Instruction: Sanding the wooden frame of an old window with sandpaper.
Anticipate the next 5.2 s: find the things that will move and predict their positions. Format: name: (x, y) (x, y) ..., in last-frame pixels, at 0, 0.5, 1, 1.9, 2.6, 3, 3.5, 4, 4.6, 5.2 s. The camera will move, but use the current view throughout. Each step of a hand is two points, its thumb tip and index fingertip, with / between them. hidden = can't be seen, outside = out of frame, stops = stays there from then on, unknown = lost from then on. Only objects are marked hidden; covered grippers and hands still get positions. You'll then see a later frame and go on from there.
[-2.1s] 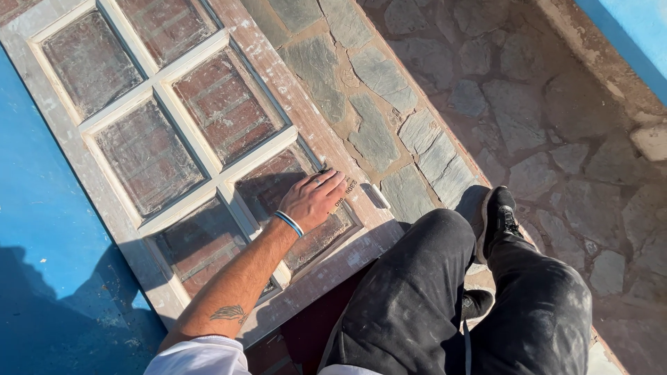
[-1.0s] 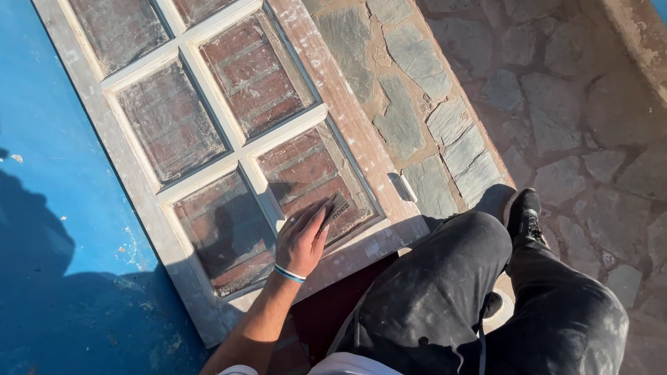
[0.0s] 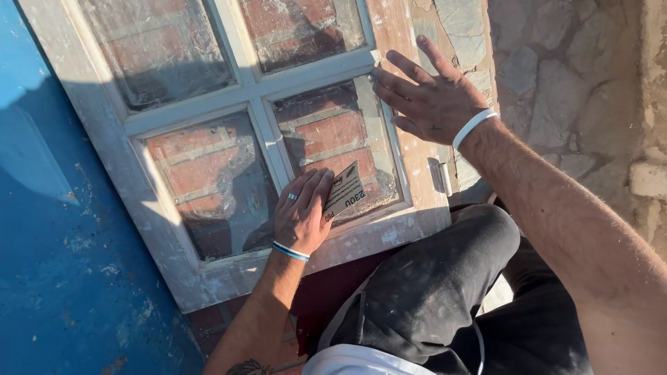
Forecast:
folded brown sandpaper: (342, 194) (347, 198) (431, 200) (399, 176) (408, 150) (405, 145) (408, 174) (404, 151) (401, 143) (406, 177)
left hand: (333, 204)/(329, 171) (344, 208)/(333, 176) (382, 246)/(381, 201) (364, 217)/(335, 177) (362, 217)/(332, 178) (362, 217)/(333, 180) (360, 217)/(331, 183) stops
right hand: (395, 126)/(378, 90) (411, 248)/(407, 219) (425, 198)/(434, 175) (400, 178)/(397, 165) (422, 182)/(394, 177) (421, 186)/(394, 180) (424, 192)/(397, 189) (420, 187)/(395, 183) (419, 177)/(390, 174) (421, 202)/(395, 197)

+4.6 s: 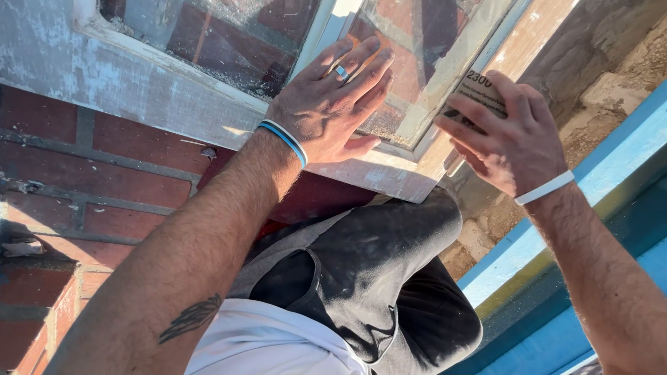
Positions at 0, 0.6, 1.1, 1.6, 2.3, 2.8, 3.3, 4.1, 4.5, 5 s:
folded brown sandpaper: (475, 101) (444, 138) (489, 86) (448, 127) (482, 116) (456, 132) (513, 58) (509, 50) (519, 40) (521, 40)
right hand: (453, 147)/(436, 123) (432, 172)/(417, 149) (449, 138)/(443, 116) (435, 160)/(421, 141) (443, 152)/(433, 133) (430, 153)/(421, 145) (469, 92)/(457, 84) (478, 100)/(459, 76) (491, 93)/(485, 71) (502, 70)/(508, 33)

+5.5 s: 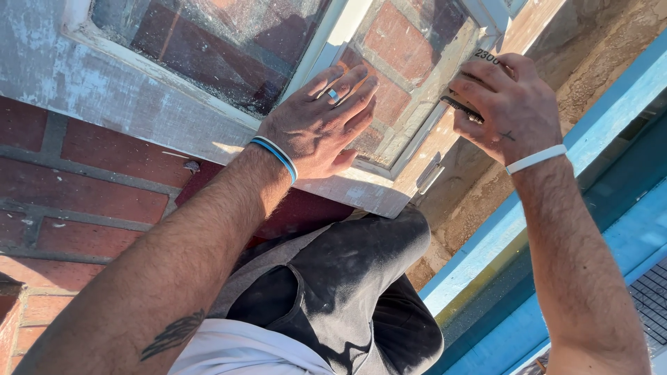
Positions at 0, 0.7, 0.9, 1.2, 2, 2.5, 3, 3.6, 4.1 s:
folded brown sandpaper: (475, 85) (458, 115) (464, 103) (454, 118) (472, 99) (435, 138) (441, 134) (423, 163) (452, 121)
right hand: (456, 112)/(457, 88) (441, 140)/(446, 110) (442, 139)/(446, 108) (436, 146)/(437, 117) (443, 134)/(450, 103) (423, 157)/(428, 127) (426, 159)/(429, 129) (419, 171)/(421, 143) (434, 149)/(442, 118)

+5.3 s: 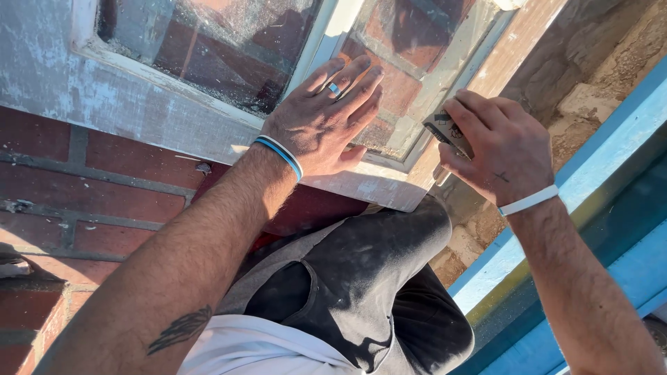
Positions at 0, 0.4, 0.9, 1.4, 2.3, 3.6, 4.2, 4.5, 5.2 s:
folded brown sandpaper: (451, 127) (490, 295) (430, 264) (433, 185) (453, 145) (492, 99) (479, 136) (470, 140) (447, 144)
left hand: (359, 148)/(370, 95) (365, 163)/(386, 112) (427, 248)/(445, 222) (433, 185)/(452, 164) (440, 142)/(473, 135) (452, 114)/(497, 117) (457, 134)/(501, 135) (447, 140)/(489, 143) (439, 129)/(477, 129)
right hand: (445, 148)/(452, 106) (497, 301)/(511, 269) (412, 294)/(469, 279) (511, 318)/(531, 310) (500, 294)/(518, 282) (495, 298)/(514, 286) stops

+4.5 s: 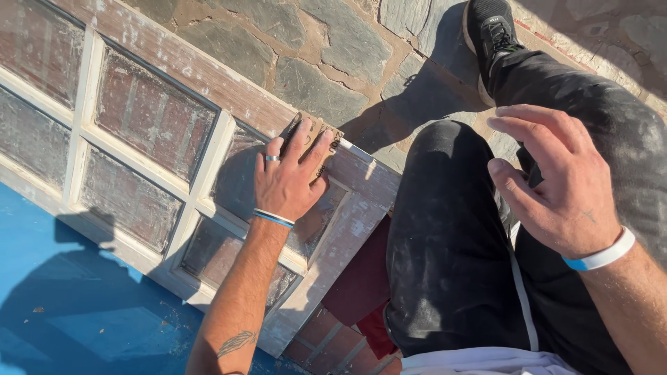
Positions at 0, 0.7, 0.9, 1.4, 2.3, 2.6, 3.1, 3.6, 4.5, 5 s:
folded brown sandpaper: (313, 145) (314, 168) (297, 158) (305, 170) (250, 129) (230, 116) (250, 114) (264, 114) (258, 104) (245, 94)
left hand: (312, 166)/(316, 124) (298, 179)/(301, 144) (296, 183)/(294, 153) (307, 197)/(306, 165) (269, 159)/(262, 121) (256, 146)/(251, 107) (263, 156)/(272, 118) (247, 125)/(244, 85) (269, 134)/(268, 94) (261, 135)/(266, 95)
right hand: (497, 166)/(496, 123) (490, 167)/(490, 123) (493, 167)/(493, 123) (491, 170)/(493, 126) (481, 171)/(486, 123) (481, 169)/(486, 119) (479, 165)/(486, 117) (474, 167)/(480, 121) stops

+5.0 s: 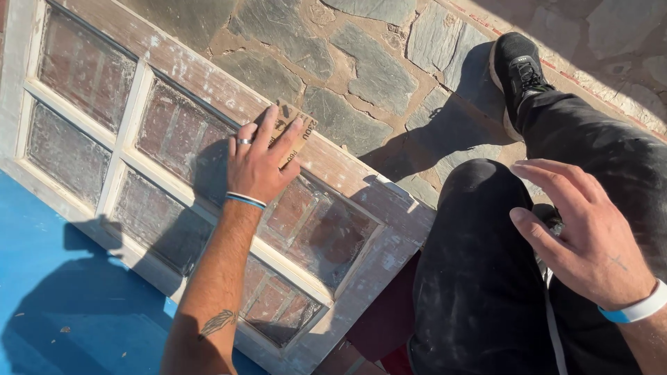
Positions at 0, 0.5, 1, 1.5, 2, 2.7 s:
folded brown sandpaper: (288, 131) (282, 126) (274, 127) (290, 150) (250, 143) (331, 197)
left hand: (299, 169)/(308, 133) (287, 150)/(284, 109) (290, 164)/(294, 127) (288, 172)/(290, 135) (277, 181)/(281, 146) (318, 211)/(324, 178)
right hand: (515, 216)/(519, 169) (516, 216)/(521, 171) (514, 219)/(518, 173) (514, 219)/(518, 172) (507, 220)/(510, 174) (501, 220)/(505, 174)

